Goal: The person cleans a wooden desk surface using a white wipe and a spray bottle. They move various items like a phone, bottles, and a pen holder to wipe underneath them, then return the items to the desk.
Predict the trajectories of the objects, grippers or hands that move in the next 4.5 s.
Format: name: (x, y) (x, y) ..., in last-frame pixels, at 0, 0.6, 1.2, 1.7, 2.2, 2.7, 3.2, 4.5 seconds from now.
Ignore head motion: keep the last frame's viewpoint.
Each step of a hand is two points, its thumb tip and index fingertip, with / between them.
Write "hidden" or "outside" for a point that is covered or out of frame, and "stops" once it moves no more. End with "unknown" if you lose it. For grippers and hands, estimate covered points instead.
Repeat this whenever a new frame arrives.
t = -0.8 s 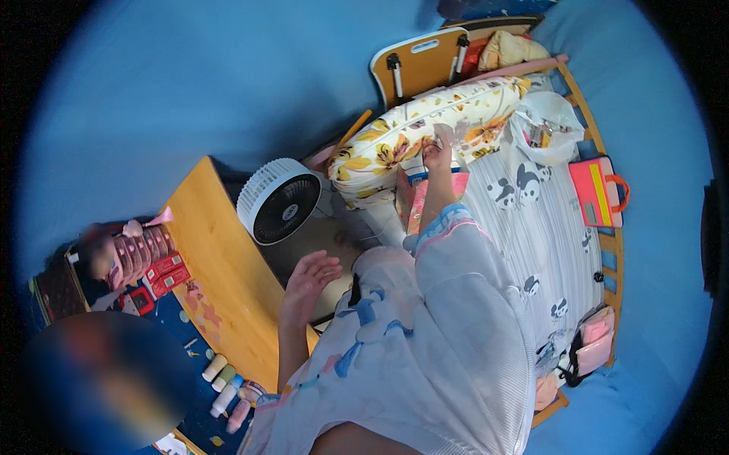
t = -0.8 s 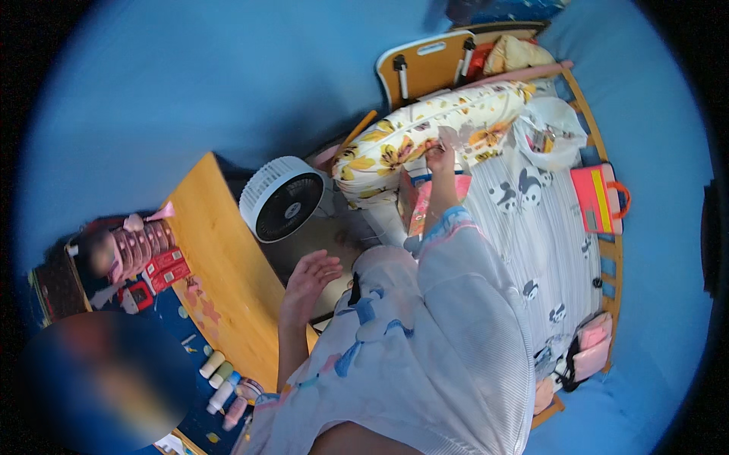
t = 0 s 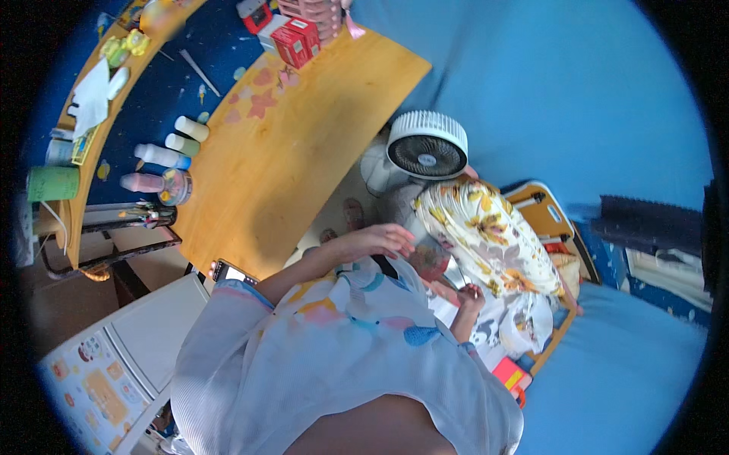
pink paper gift bag: (439, 273) (403, 280) (241, 136) (216, 105) (224, 82) (242, 56) (228, 68) (227, 75)
small pink trinket: (288, 77) (288, 77) (288, 77) (288, 77) (288, 77) (288, 77) (288, 77) (265, 109)
left hand: (399, 246)/(412, 240) (370, 250)/(380, 257) (246, 172)/(258, 164) (204, 135)/(209, 131) (202, 104)/(212, 97) (210, 81)/(226, 76) (217, 138)/(221, 133) (303, 341)/(288, 347)
right hand: (476, 287)/(476, 288) (505, 266)/(486, 257) (202, 37)/(194, 61) (178, 52)/(171, 58) (191, 6)/(184, 19) outside (235, 15)/(230, 20) (269, 111)/(270, 100)

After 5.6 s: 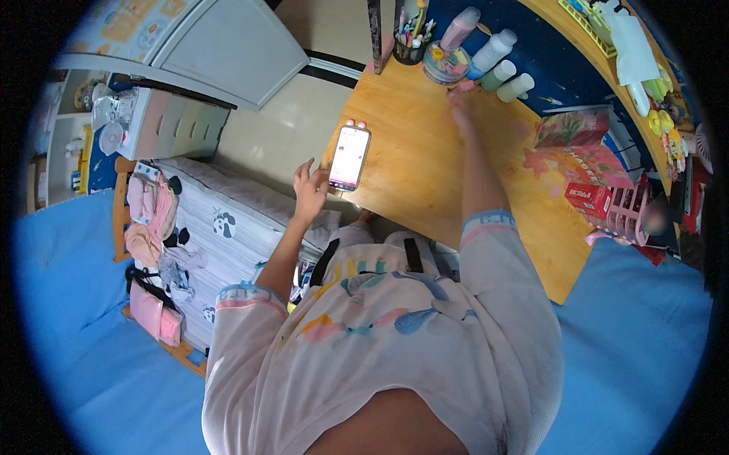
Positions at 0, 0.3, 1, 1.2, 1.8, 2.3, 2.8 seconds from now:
small pink trinket: (465, 86) (444, 95) (444, 95) (444, 95) (444, 95) (444, 95) hidden
left hand: (322, 185)/(324, 175) (323, 182)/(329, 179) (249, 211)/(237, 199) (227, 274)/(219, 270) (264, 313)/(248, 311) (296, 355)/(288, 361) (289, 333)/(294, 328)
right hand: (445, 103)/(445, 95) (443, 138)/(444, 133) (391, 196)/(389, 192) (354, 185)/(353, 181) (350, 195)/(348, 192) (337, 249)/(337, 246) (321, 252)/(324, 251)

